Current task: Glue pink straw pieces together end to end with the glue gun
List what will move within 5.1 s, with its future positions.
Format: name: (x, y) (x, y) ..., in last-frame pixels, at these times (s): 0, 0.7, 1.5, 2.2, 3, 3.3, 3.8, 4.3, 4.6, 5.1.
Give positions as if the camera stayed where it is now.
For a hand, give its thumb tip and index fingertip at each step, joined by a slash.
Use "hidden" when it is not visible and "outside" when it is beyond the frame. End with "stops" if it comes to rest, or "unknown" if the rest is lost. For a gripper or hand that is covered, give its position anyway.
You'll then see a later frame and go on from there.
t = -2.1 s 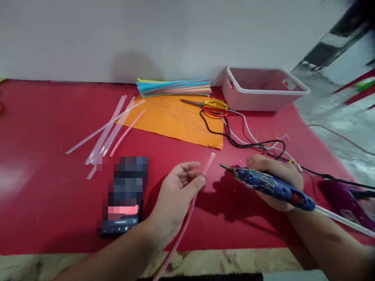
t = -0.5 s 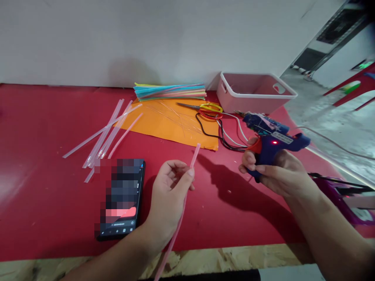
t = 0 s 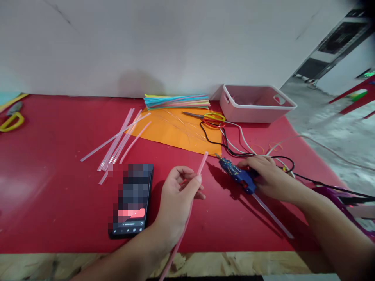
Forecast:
blue hot glue gun: (239, 176) (231, 184) (231, 184) (231, 184) (231, 184) (231, 184) (233, 176) (236, 145) (227, 137) (224, 138)
long pink straw: (187, 219) (184, 249) (192, 221) (183, 261) (190, 238) (188, 237) (189, 222) (152, 280) (164, 227) (171, 225)
left hand: (201, 174)/(191, 175) (209, 187)/(198, 188) (204, 183)/(191, 184) (205, 196)/(203, 177) (210, 187)/(195, 168) (202, 184)/(193, 171) (195, 179)/(189, 170) (202, 187)/(200, 183) (194, 170)/(195, 171) (196, 168)/(198, 170)
right hand: (253, 180)/(239, 171) (209, 183)/(209, 186) (222, 179)/(226, 189) (208, 175)/(203, 174) (205, 183)/(208, 184) (229, 164)/(226, 162) (246, 183)/(234, 171) (240, 150)/(247, 156) (229, 141)/(238, 148) (226, 138)/(236, 144)

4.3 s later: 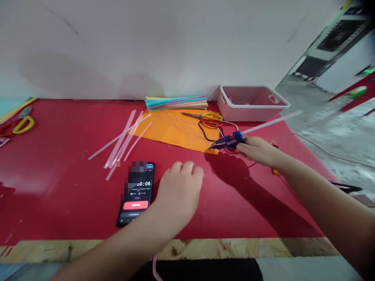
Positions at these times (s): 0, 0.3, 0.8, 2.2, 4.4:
blue hot glue gun: (230, 141) (221, 134) (218, 135) (224, 139) hidden
long pink straw: (155, 264) (165, 218) (172, 217) (208, 220) (206, 228)
left hand: (199, 180)/(198, 177) (192, 165)/(194, 167) (194, 164)/(196, 166) (206, 172)/(207, 174) (204, 151)/(206, 150)
right hand: (235, 147)/(241, 152) (225, 138)/(233, 145) (222, 136)/(231, 141) (230, 141)/(235, 146) unknown

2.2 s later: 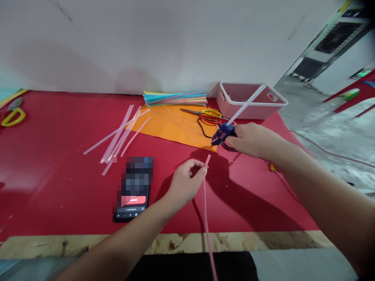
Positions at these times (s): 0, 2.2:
long pink straw: (206, 215) (204, 223)
left hand: (205, 168)/(205, 169) (202, 147)/(204, 146)

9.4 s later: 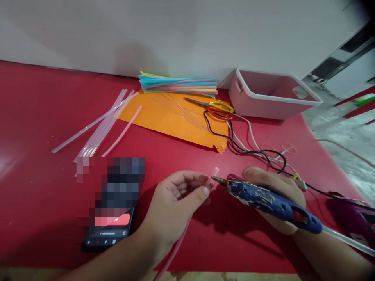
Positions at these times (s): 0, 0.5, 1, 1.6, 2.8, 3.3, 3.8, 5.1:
blue hot glue gun: (271, 204) (285, 200) (281, 191) (272, 193) (272, 197) (258, 189) (253, 194) (252, 191)
long pink straw: (185, 229) (214, 179) (173, 231) (173, 231) (183, 221) (194, 218) (187, 218) (181, 221)
black smartphone: (116, 201) (116, 201) (130, 190) (126, 204) (131, 256) stops
left hand: (215, 188)/(205, 181) (203, 187)/(209, 165) (137, 182)/(122, 148) (139, 189)/(141, 166) (210, 172)/(204, 172) (212, 175)/(204, 172) (210, 173)/(199, 174) (210, 176)/(201, 175)
right hand: (248, 199)/(246, 193) (255, 190)/(254, 191) (253, 186)/(253, 184) (249, 189)/(246, 186) (247, 191)/(247, 188) (242, 190)/(237, 183) (234, 192)/(234, 188) (235, 191)/(234, 185)

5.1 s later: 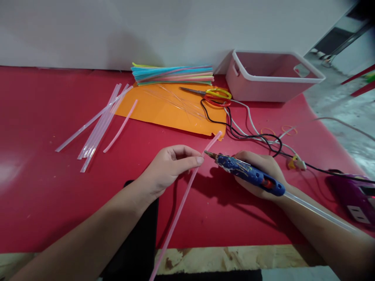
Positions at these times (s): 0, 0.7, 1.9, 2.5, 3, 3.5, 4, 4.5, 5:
long pink straw: (182, 205) (181, 205) (180, 207) (177, 207) (176, 208) (170, 206) (165, 208) stops

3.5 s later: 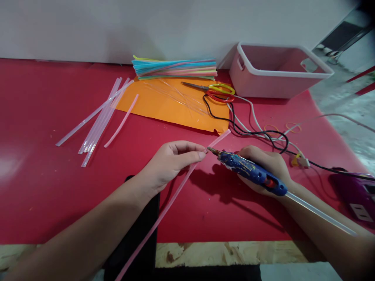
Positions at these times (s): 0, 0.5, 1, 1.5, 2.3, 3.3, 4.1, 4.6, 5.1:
blue hot glue gun: (252, 172) (252, 171) (252, 170) (253, 170) (253, 168) (255, 167) (256, 164) (264, 158) (279, 150)
long pink straw: (171, 201) (166, 203) (166, 203) (166, 203) (167, 202) (167, 203) (165, 204) (169, 204) (180, 212)
left hand: (209, 156)/(205, 153) (209, 156)/(205, 151) (209, 155)/(205, 151) (209, 156)/(205, 152) (208, 156)/(204, 152) (208, 155)/(204, 151) (209, 155)/(204, 152) (210, 159)/(205, 153) (222, 188)/(228, 172)
right hand: (237, 169)/(235, 164) (238, 169)/(236, 163) (238, 169)/(236, 164) (238, 167)/(237, 162) (239, 166)/(238, 161) (239, 165)/(239, 160) (240, 164)/(244, 161) (244, 156)/(249, 154) (231, 161)/(237, 157)

